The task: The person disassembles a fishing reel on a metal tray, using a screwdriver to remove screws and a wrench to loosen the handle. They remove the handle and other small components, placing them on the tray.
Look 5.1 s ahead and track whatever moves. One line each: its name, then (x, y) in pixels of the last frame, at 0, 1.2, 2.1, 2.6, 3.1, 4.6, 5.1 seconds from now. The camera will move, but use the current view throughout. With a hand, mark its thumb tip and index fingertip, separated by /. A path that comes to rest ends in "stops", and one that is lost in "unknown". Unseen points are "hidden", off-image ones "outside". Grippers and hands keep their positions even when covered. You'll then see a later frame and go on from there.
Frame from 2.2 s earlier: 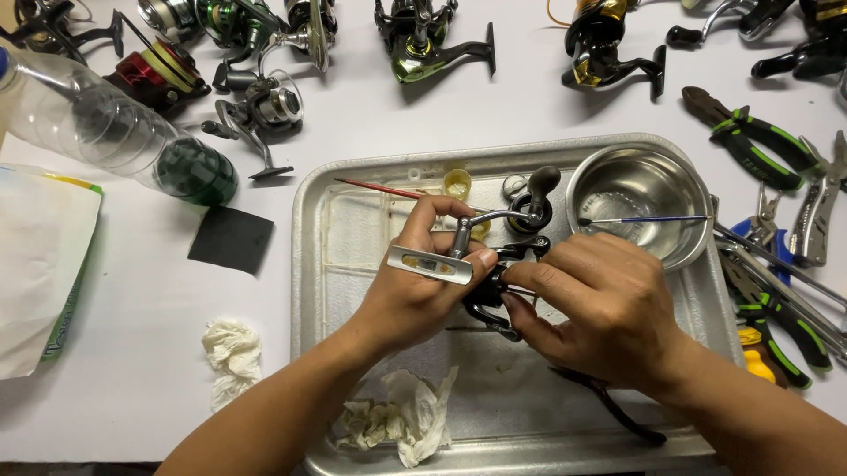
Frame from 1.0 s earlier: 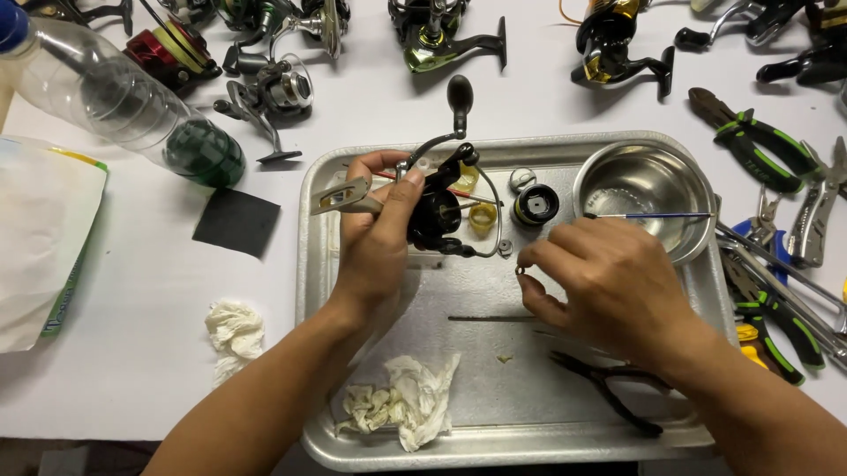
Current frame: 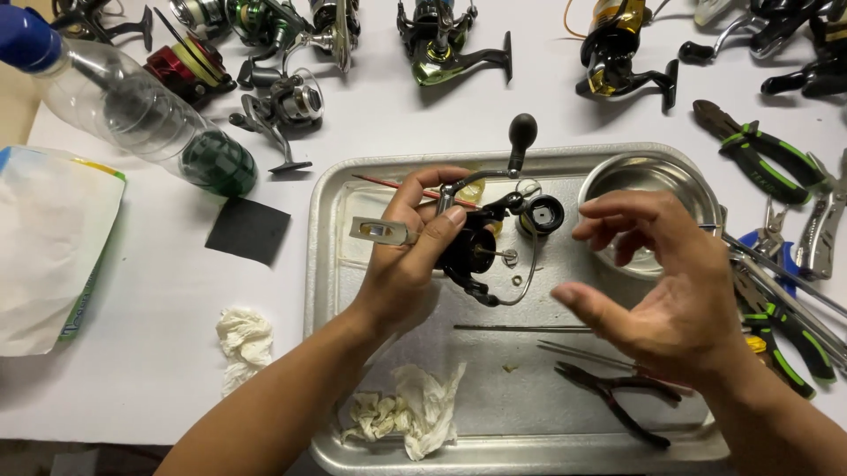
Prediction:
silver fishing reel body with crank handle: (438, 235) (469, 256) (439, 224) (398, 186) (362, 170) (486, 290) (485, 274)
black reel rotor with wire bail: (472, 250) (504, 270) (574, 241) (527, 256) (465, 293) (366, 276) (366, 276)
left hand: (461, 215)/(466, 179) (494, 236)/(494, 196) (431, 182)/(438, 165) (383, 178)/(364, 138) (338, 168)/(316, 119) (484, 249)/(521, 257) (471, 239)/(508, 261)
right hand: (558, 290)/(586, 215) (509, 322)/(545, 213) (573, 304)/(644, 177) (536, 320)/(557, 198) (482, 351)/(450, 245) (594, 229)/(565, 205) (605, 267)/(621, 254)

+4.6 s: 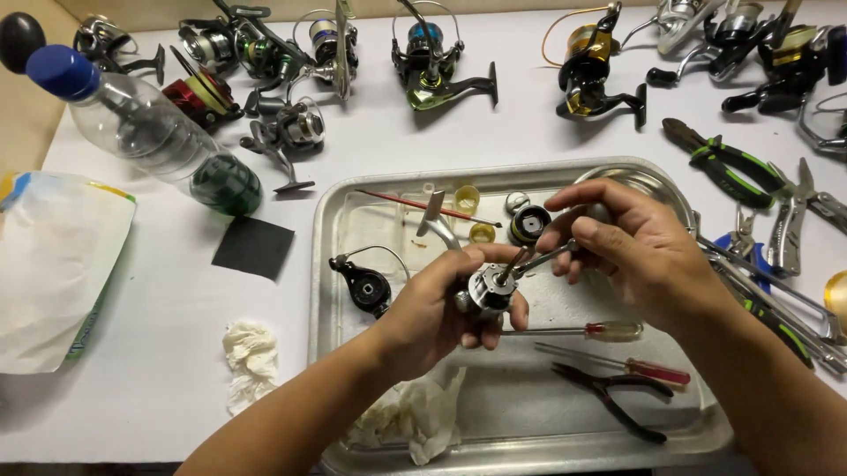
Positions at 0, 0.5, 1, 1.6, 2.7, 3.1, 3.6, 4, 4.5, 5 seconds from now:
silver fishing reel body with crank handle: (484, 291) (483, 276) (489, 273) (474, 273) (477, 273) (474, 276) (476, 273) (484, 276) (496, 275) (512, 347)
left hand: (482, 252)/(515, 260) (469, 245)/(504, 265) (476, 244)/(498, 273) (464, 242)/(491, 252) (465, 241)/(494, 262) (465, 244)/(494, 259) (466, 243)/(492, 259) (478, 243)/(486, 258) (488, 243)/(491, 257) (490, 333)/(486, 335)
right hand: (581, 230)/(553, 210) (593, 263)/(606, 251) (591, 248)/(601, 236) (580, 282)/(578, 287) (580, 281)/(580, 281) (577, 294)/(576, 304) (574, 277)/(577, 281) (579, 261)/(579, 260) (589, 248)/(590, 243) (585, 273)/(596, 261)

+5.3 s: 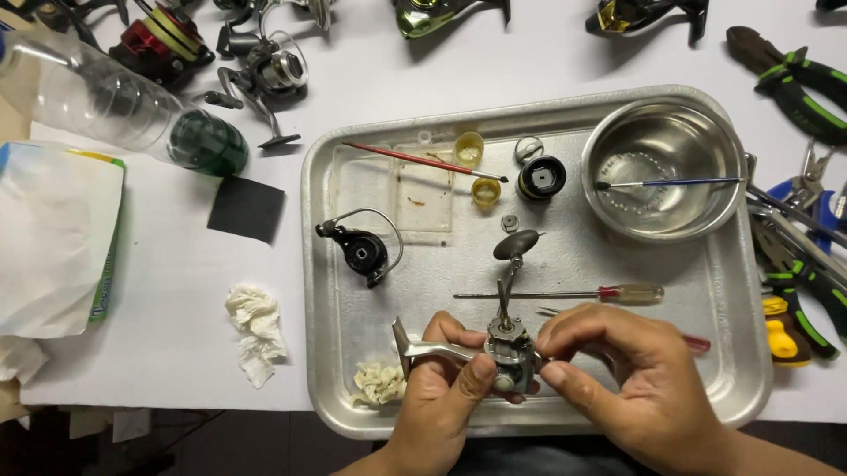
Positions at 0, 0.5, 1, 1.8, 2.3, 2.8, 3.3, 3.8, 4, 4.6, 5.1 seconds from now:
silver fishing reel body with crank handle: (508, 357) (523, 353) (528, 349) (522, 345) (515, 342) (502, 334) stops
left hand: (487, 359)/(476, 349) (508, 374)/(486, 352) (507, 367)/(491, 346) (497, 345)/(491, 339) (484, 333)/(498, 329) (477, 324)/(488, 319) (479, 323)/(488, 318) (478, 325)/(484, 318) (477, 323)/(485, 317) (471, 327)/(481, 319) (473, 330)/(480, 323)
right hand: (548, 365)/(551, 353) (553, 360)/(560, 353) (558, 360)/(563, 348) (554, 359)/(560, 346) (545, 364)/(551, 348) (518, 355)/(532, 338) (523, 345)/(534, 344) (526, 345)/(539, 347) (523, 359)/(542, 342) (524, 347)/(528, 343) (528, 343)/(529, 344)

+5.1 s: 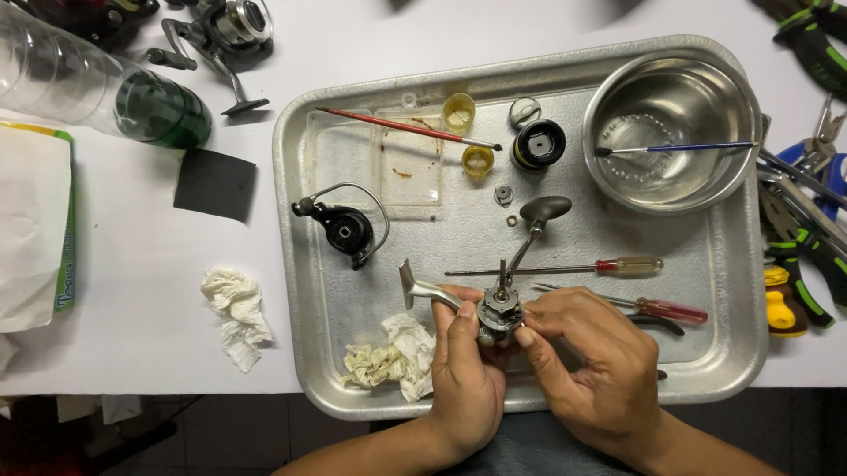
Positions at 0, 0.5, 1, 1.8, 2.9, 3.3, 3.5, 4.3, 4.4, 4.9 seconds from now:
silver fishing reel body with crank handle: (499, 316) (497, 317) (495, 317) (497, 320) (512, 315) (514, 314) (516, 315) (488, 301) (487, 302) (489, 292)
left hand: (465, 309)/(472, 301) (463, 310)/(470, 305) (464, 307)/(473, 299) (463, 303)/(480, 298) (476, 318)/(487, 299) (479, 320)/(488, 301) (482, 322)/(489, 300) (455, 314)/(461, 289) (454, 313)/(461, 288) (453, 307)/(465, 278)
right hand: (524, 330)/(525, 329) (521, 333)/(525, 332) (518, 334)/(523, 333) (517, 332)/(526, 335) (528, 332)/(540, 318) (531, 330)/(543, 321) (534, 326)/(546, 318) (509, 345)/(518, 298) (508, 348)/(517, 298) (514, 344)/(520, 286)

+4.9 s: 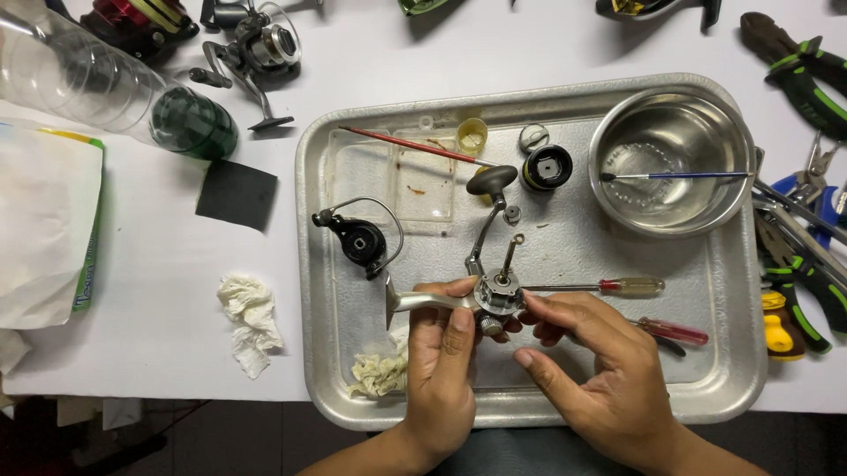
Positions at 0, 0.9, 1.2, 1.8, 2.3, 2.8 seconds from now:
silver fishing reel body with crank handle: (496, 301) (482, 285) (494, 281) (519, 291) (529, 302) (561, 287)
left hand: (461, 315)/(473, 288) (446, 294)/(463, 275) (464, 303)/(470, 273) (519, 338)/(507, 317) (454, 302)/(390, 243) (438, 308)/(436, 280)
right hand: (519, 353)/(525, 297) (564, 329)/(571, 282) (561, 334)/(568, 294) (551, 424)/(516, 343) (582, 404)/(562, 408) (634, 399)/(612, 404)

